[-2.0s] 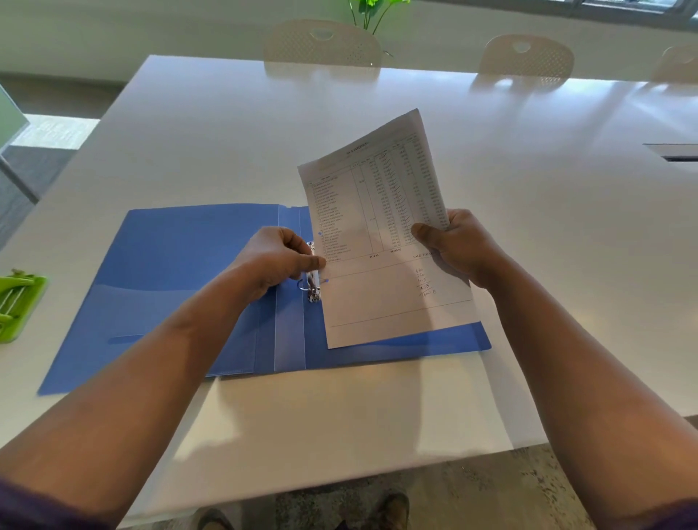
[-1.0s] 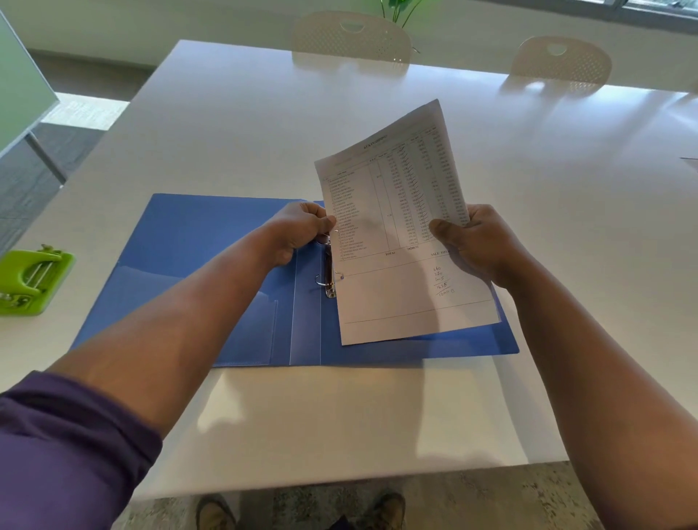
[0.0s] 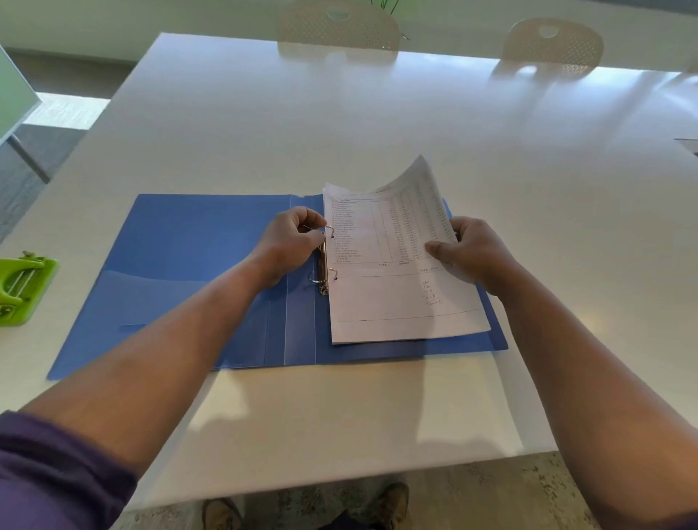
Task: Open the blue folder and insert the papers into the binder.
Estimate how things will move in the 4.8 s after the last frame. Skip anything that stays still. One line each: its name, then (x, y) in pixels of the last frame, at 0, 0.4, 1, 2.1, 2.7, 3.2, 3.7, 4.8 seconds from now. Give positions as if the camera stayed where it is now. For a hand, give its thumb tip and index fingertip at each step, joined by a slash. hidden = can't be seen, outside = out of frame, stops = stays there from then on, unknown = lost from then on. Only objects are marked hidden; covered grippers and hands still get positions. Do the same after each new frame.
blue ring binder: (297, 282) (297, 282) (298, 274) (302, 256) (307, 230) stops
stack of printed papers: (395, 260) (382, 250) (382, 250) (382, 250) (382, 250) (382, 250) (388, 187) (365, 189)
left hand: (321, 232)/(323, 226) (310, 263)/(310, 256) (309, 294)/(312, 284) (334, 260)/(326, 230) (344, 233)/(339, 212) (353, 240)/(339, 212) (354, 240)/(337, 210) (305, 181)/(304, 188)
right hand: (428, 243)/(432, 232) (372, 263)/(369, 253) (344, 285)/(339, 285) (343, 265)/(345, 264) (380, 238)/(385, 228) (431, 242)/(458, 244) (449, 239)/(461, 239) (336, 247)/(337, 240)

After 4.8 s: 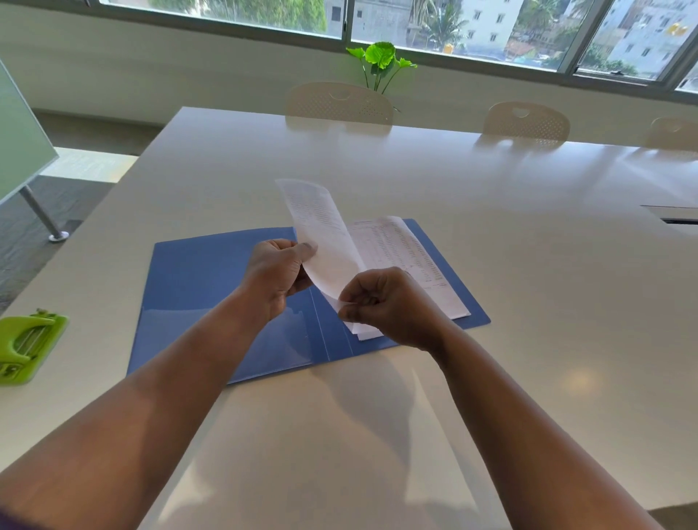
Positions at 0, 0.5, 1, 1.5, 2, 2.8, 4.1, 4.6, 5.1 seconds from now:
left hand: (312, 245)/(311, 252) (306, 250)/(295, 242) (301, 256)/(258, 219) (304, 259)/(299, 231) (340, 239)/(344, 254) (334, 244)/(328, 254) (316, 259)/(331, 242) (325, 245)/(330, 253) (332, 242)/(322, 250)
right hand: (341, 308)/(342, 302) (429, 303)/(462, 302) (427, 308)/(455, 300) (441, 284)/(447, 284) (368, 278)/(368, 284) (401, 263)/(388, 260) (380, 261)/(375, 265) (351, 275)/(351, 279) (372, 266)/(377, 242)

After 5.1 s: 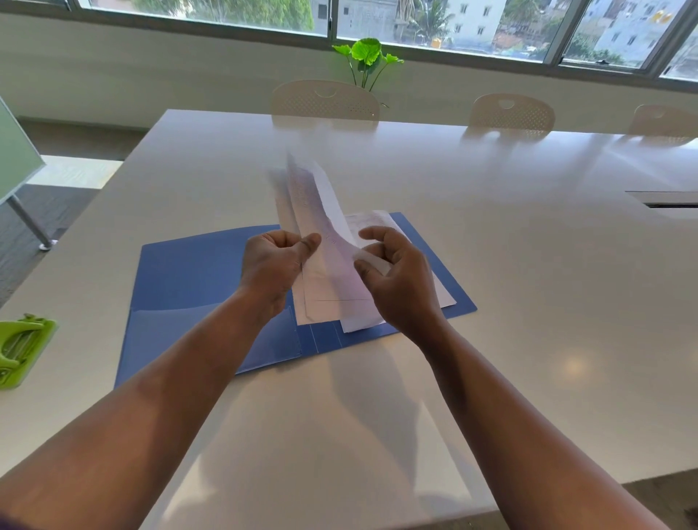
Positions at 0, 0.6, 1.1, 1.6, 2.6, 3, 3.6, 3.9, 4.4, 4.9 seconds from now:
stack of printed papers: (344, 258) (346, 262) (347, 264) (351, 262) (334, 251) (340, 251) (308, 247) (292, 238) (361, 240) (373, 263)
left hand: (316, 236)/(307, 244) (296, 248)/(301, 254) (291, 242)/(296, 246) (293, 244)/(298, 248) (321, 245)/(323, 254) (288, 236)/(287, 247) (262, 230)/(263, 234) (271, 227)/(236, 213) (324, 255)/(320, 239) (348, 296)/(333, 268)
right hand: (356, 257)/(360, 234) (335, 273)/(332, 272) (414, 302)/(446, 298) (417, 298)/(439, 284) (352, 270)/(373, 288) (416, 240)/(433, 260) (348, 252)/(334, 233) (302, 283)/(300, 244) (394, 276)/(378, 256) (426, 274)/(438, 259)

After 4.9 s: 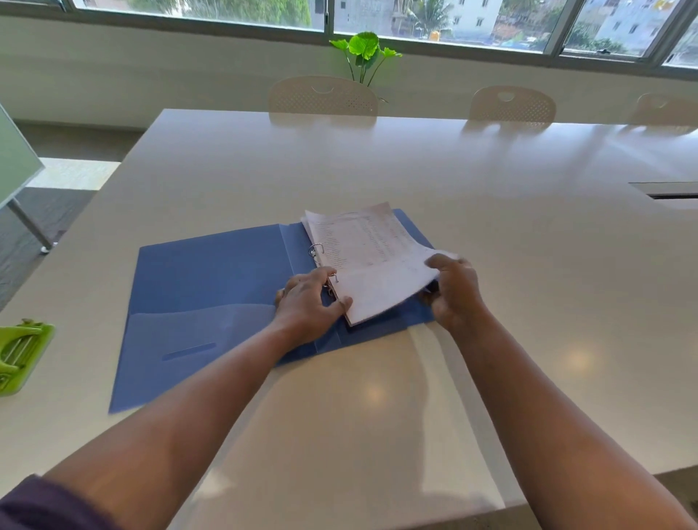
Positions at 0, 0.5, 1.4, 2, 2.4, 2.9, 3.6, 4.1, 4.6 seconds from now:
blue ring binder: (302, 290) (304, 288) (302, 286) (301, 287) (301, 287) (298, 284) (312, 278) (376, 269) (360, 283)
stack of printed papers: (371, 262) (377, 277) (377, 277) (377, 277) (377, 277) (377, 277) (377, 277) (377, 277) hidden
left hand: (347, 295)/(331, 267) (338, 291)/(330, 274) (330, 300)/(325, 273) (240, 285)/(189, 281) (216, 293)/(148, 281) (168, 267)/(128, 260) (287, 145)/(297, 160) (341, 284)/(330, 256) (339, 296)/(301, 255)
right hand: (426, 271)/(438, 255) (430, 279)/(443, 268) (331, 290)/(331, 274) (329, 298)/(332, 276) (329, 298)/(333, 275) (328, 298)/(333, 276) (338, 272)/(341, 256) (458, 225)/(445, 243) (392, 295)/(423, 277)

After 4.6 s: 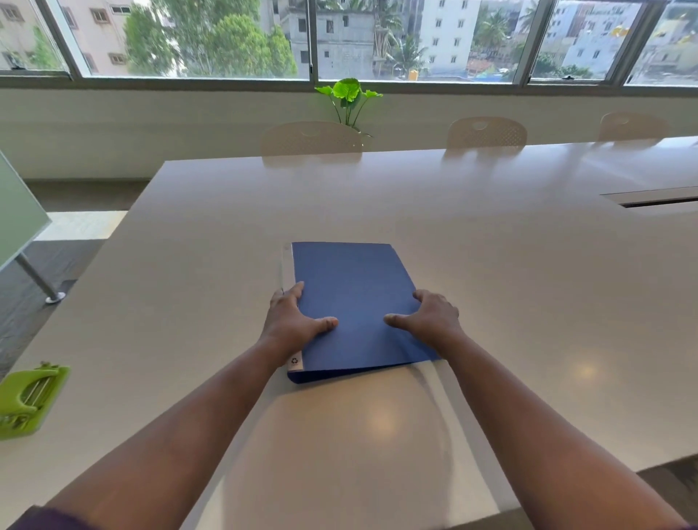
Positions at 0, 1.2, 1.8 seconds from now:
blue ring binder: (354, 306) (295, 300) (294, 296)
left hand: (334, 319)/(297, 284) (288, 318)/(265, 282) (286, 305)/(270, 274)
right hand: (383, 315)/(412, 296) (317, 321)/(343, 301) (309, 303)/(326, 276)

